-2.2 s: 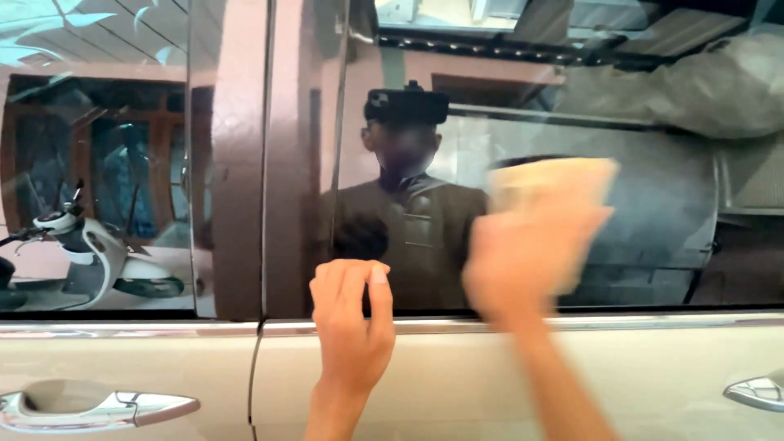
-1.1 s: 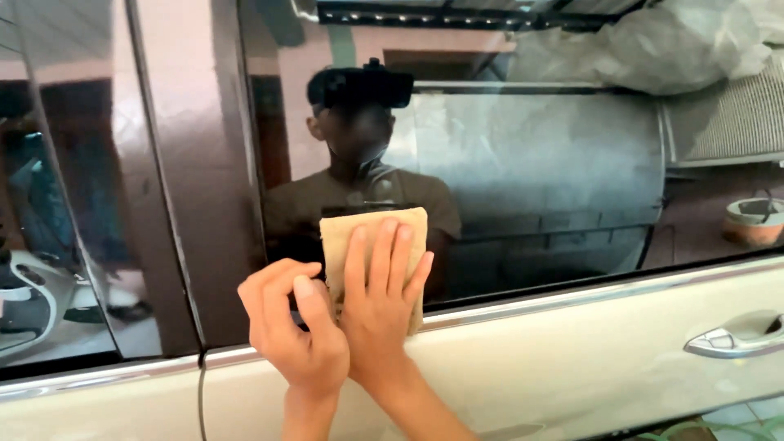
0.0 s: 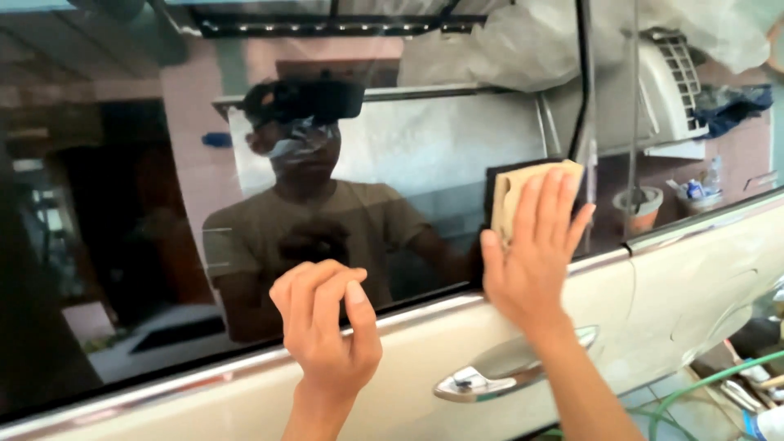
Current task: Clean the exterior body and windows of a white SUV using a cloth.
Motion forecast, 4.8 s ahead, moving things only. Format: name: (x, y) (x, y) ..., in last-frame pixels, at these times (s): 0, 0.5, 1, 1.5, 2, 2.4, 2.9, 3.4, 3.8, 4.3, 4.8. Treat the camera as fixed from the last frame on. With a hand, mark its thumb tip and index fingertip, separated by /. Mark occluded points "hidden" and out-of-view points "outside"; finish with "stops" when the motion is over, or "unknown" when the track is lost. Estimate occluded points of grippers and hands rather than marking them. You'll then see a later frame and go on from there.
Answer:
tan chamois cloth: (534, 211) (422, 204) (84, 230) (533, 110) (212, 146) (468, 34) (588, 56) (572, 29) (502, 30) (551, 39) (607, 76)
left hand: (351, 281)/(354, 272) (264, 274)/(268, 263) (66, 261)/(75, 256) (223, 209)/(215, 204) (269, 192)/(261, 189) (335, 156)/(330, 156) (452, 143)/(447, 141) (514, 146)/(509, 141) (516, 143)/(514, 139) (525, 124)/(523, 81) (548, 127)/(539, 80)
right hand: (489, 228)/(536, 178) (363, 221)/(416, 170) (62, 266)/(23, 197) (492, 110)/(557, 71) (196, 176)/(162, 100) (414, 46)/outside (534, 74)/(605, 28) (528, 61)/outside (507, 66)/outside (533, 83)/(575, 5) (594, 110)/(618, 65)

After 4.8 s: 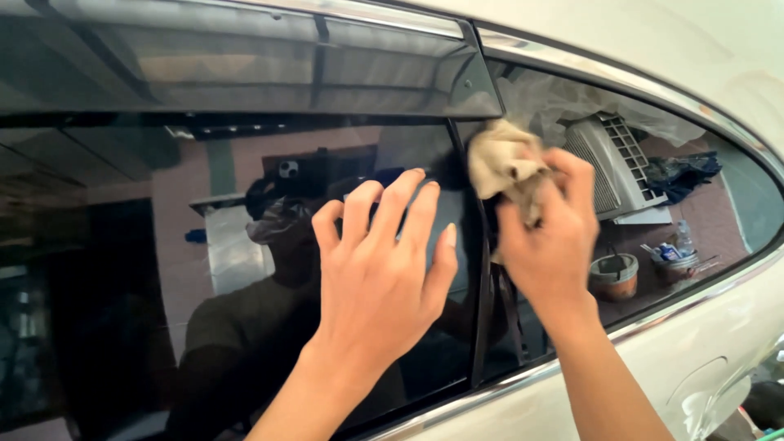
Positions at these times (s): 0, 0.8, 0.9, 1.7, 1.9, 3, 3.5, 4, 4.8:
tan chamois cloth: (512, 172) (523, 204) (575, 144) (586, 317) (471, 372) (534, 360) (524, 361) (524, 347) (516, 331)
left hand: (447, 232)/(429, 187) (419, 251)/(409, 248) (412, 254)/(401, 252) (447, 370)/(439, 381) (460, 391)/(454, 396) (519, 397)/(513, 403) (519, 389)/(518, 396) (513, 386)/(513, 396) (449, 413)/(447, 423)
right hand: (508, 202)/(519, 161) (502, 232)/(535, 178) (524, 163)/(567, 121) (557, 359)/(569, 342) (492, 421)/(490, 364) (555, 389)/(547, 356) (558, 384)/(547, 351) (544, 375)/(537, 339) (526, 370)/(516, 335)

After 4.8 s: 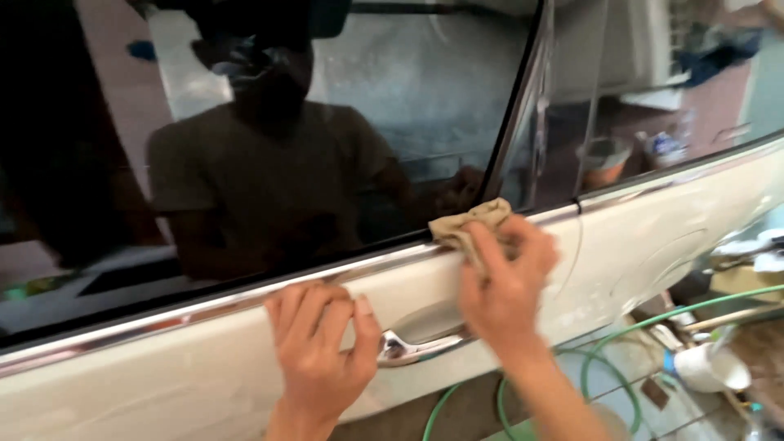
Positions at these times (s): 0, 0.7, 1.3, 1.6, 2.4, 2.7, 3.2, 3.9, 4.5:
tan chamois cloth: (473, 229) (432, 239) outside outside outside outside outside outside outside
left hand: (363, 302)/(356, 311) (191, 332)/(191, 344) outside outside outside outside outside outside outside
right hand: (470, 272)/(471, 233) (422, 263)/(420, 233) outside outside outside outside outside outside outside

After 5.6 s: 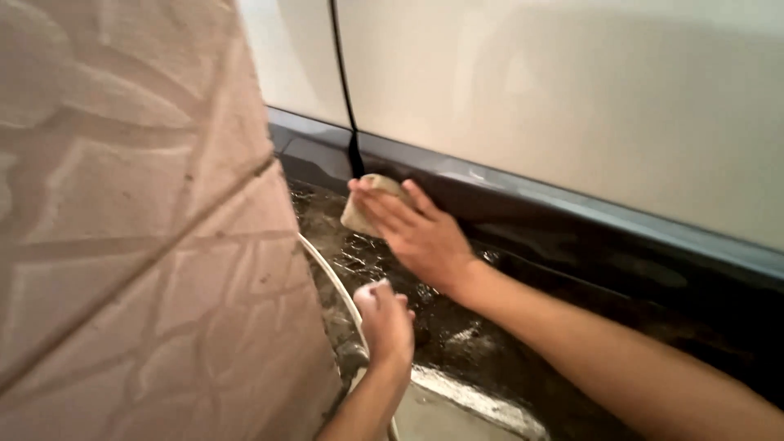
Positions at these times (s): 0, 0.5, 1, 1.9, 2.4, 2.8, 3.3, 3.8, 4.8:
tan chamois cloth: (375, 203) outside (535, 246) (759, 306) outside outside outside outside (418, 224)
left hand: (382, 283)/(385, 288) (528, 300)/(525, 312) (493, 284)/(555, 306) (637, 320)/(707, 346) (763, 330)/outside outside (724, 288)/outside (685, 300)/(743, 328) (390, 203)/(405, 195)
right hand: (393, 223)/(354, 191) outside (531, 268)/(521, 233) outside outside outside outside outside (453, 220)/(434, 207)

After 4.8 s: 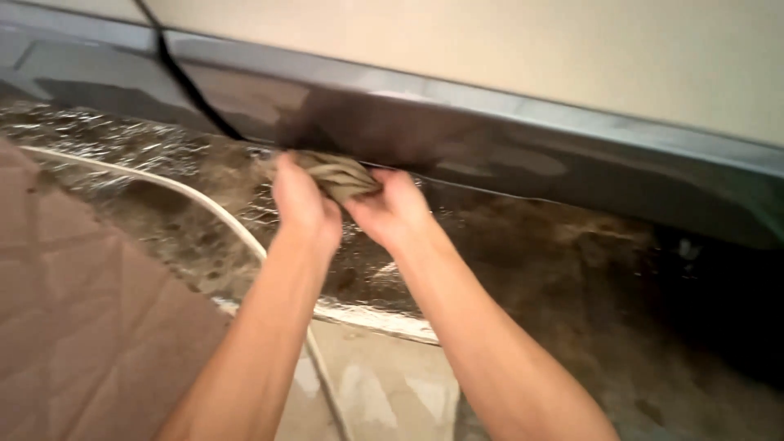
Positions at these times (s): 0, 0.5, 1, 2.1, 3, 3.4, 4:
tan chamois cloth: (333, 175) (319, 170) (499, 176) hidden hidden hidden hidden
left hand: (296, 151)/(316, 141) (286, 145)/(307, 126) (464, 160)/(480, 163) unknown
right hand: (373, 168)/(352, 154) (367, 173)/(355, 168) (549, 176)/(533, 170) unknown

